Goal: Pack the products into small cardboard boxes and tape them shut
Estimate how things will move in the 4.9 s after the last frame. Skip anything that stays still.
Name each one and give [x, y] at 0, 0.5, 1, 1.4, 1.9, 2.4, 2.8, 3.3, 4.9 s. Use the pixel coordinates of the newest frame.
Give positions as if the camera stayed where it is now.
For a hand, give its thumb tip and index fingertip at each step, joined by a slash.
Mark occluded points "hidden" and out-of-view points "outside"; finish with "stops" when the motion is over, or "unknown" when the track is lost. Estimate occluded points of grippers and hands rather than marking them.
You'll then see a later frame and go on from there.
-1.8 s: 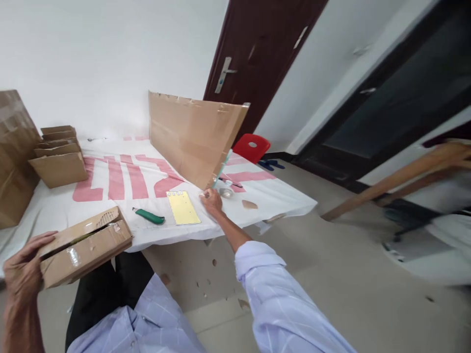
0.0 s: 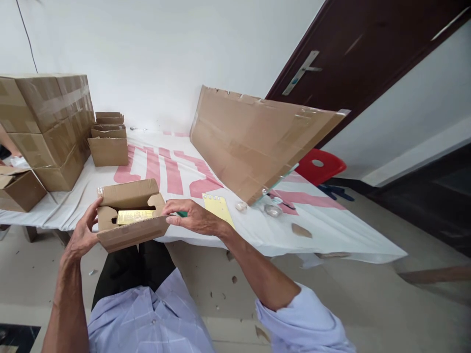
small cardboard box with tape scraps: [131, 216] [131, 217] [133, 218] [131, 217] [131, 227] [129, 225] [137, 218] [118, 185] [121, 163]
yellow snack box: [135, 217] [136, 214] [130, 210] [131, 210] [134, 223] [131, 211] [140, 190] [155, 184] [132, 215]
left hand: [113, 232]/[102, 197] [114, 229]/[104, 197] [113, 228]/[112, 203] [102, 214]/[109, 201] [121, 234]/[112, 199] [120, 234]/[111, 195] [116, 237]/[110, 191] [119, 199]/[105, 172] [117, 211]/[119, 212]
right hand: [165, 219]/[161, 221] [162, 212]/[158, 215] [164, 202]/[160, 208] [164, 207]/[162, 213] [148, 234]/[146, 236] [139, 219]/[139, 210] [146, 193]/[146, 183] [167, 175]/[162, 159] [148, 209]/[145, 205]

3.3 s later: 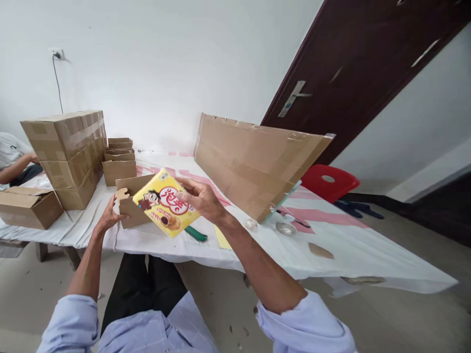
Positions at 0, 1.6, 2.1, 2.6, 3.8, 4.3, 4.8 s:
small cardboard box with tape scraps: [132, 203] [139, 184] [139, 184] [139, 184] [146, 199] [146, 199] [139, 198]
yellow snack box: [166, 202] [144, 231] [142, 206] [144, 216] [109, 186] [125, 175] [125, 175]
left hand: [132, 216]/[119, 191] [130, 227]/[131, 228] unknown
right hand: [177, 194]/[172, 180] [159, 226]/[156, 223] [171, 203]/[162, 187] [170, 215]/[165, 199] [160, 213]/[162, 206] [161, 216]/[165, 214] [153, 214]/[156, 208]

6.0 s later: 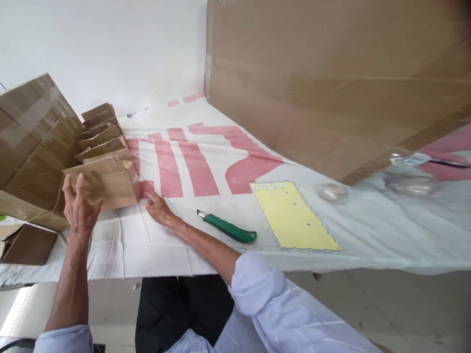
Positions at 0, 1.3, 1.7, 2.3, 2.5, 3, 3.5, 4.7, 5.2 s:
small cardboard box with tape scraps: [105, 183] [107, 188] [108, 184] [101, 166] [103, 168] [103, 172] stops
small taped cardboard box: [26, 244] [26, 244] [26, 244] [26, 244] [26, 244] [26, 244] [31, 250] [156, 236] [168, 241]
left hand: [103, 199]/[85, 173] [102, 205]/[91, 195] [122, 196]/[117, 203] [115, 176]/[115, 182] [117, 178]/[115, 179] [24, 235]/[18, 229] outside [122, 286]/[103, 259] [139, 313]/[113, 259]
right hand: [146, 205]/[141, 200] [141, 208]/[138, 201] [146, 215]/[140, 208] [147, 215]/[142, 212] [148, 216]/[143, 214] [150, 222]/[146, 220] [150, 222]/[145, 221] [187, 230]/[177, 221] [201, 234]/[195, 225]

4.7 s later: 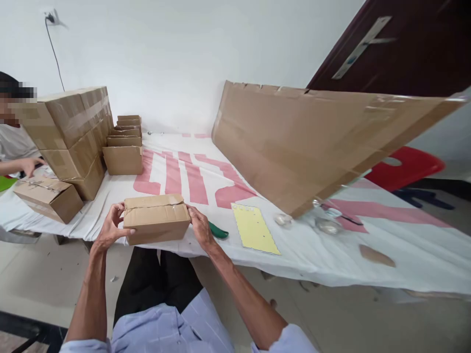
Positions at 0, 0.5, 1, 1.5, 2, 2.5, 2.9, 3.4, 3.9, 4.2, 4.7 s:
small taped cardboard box: [156, 219] [166, 223] [175, 219] [174, 217] [167, 215] [168, 215] [168, 216] [168, 220] stops
left hand: [134, 231]/[122, 213] [142, 251]/[128, 216] [149, 257]/[132, 217] [156, 253]/[137, 216] [171, 249]/[147, 215] stops
right hand: [187, 208]/[179, 205] [196, 212]/[191, 212] [202, 216]/[199, 216] [209, 212]/[204, 207] [156, 229]/[151, 229] [157, 229]/[153, 229] [157, 228]/[150, 226] stops

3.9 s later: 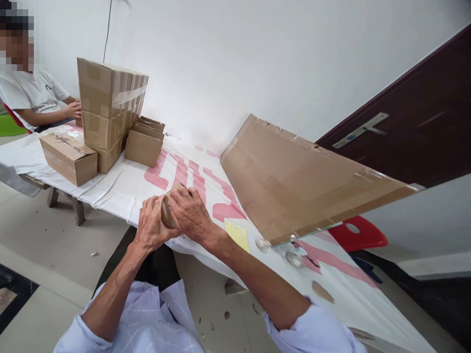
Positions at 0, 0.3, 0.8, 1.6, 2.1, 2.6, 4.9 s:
strip of clear tape: hidden hidden hidden [164, 201] [165, 203] [266, 215] [252, 219]
left hand: [179, 228]/[168, 195] [179, 229]/[168, 196] [179, 229]/[168, 196] [179, 230]/[167, 196] [178, 228]/[166, 195] [155, 214]/[145, 186] unknown
right hand: [173, 205]/[167, 203] [173, 207]/[168, 204] [172, 207]/[167, 205] [172, 204]/[167, 204] [170, 202]/[166, 204] [277, 219]/[277, 223] [244, 218]/[247, 215]

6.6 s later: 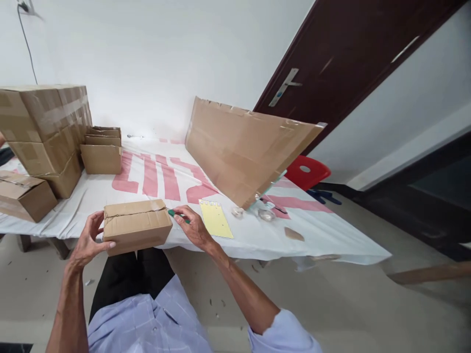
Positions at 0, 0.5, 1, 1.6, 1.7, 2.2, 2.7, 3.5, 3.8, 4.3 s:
small taped cardboard box: [136, 226] [134, 233] [133, 235] [133, 235] [133, 234] [132, 230] [132, 228] [130, 236] stops
green utility knife: [177, 215] [177, 215] [177, 215] [185, 202] [186, 204] [174, 211] [184, 218] [174, 227] stops
left hand: [116, 241]/[105, 214] [111, 251]/[108, 225] [113, 251]/[112, 221] [113, 249]/[111, 222] [113, 249]/[111, 221] [113, 250]/[108, 215] [112, 253]/[103, 212] [113, 256]/[102, 211] stops
right hand: [175, 215]/[170, 212] [162, 227]/[162, 222] [171, 218]/[168, 216] [191, 206]/[187, 209] [191, 204]/[189, 209] [175, 212]/[183, 216] [189, 220]/[187, 218] [146, 273]/[150, 274] [139, 243]/[138, 243] [140, 244]/[126, 229]

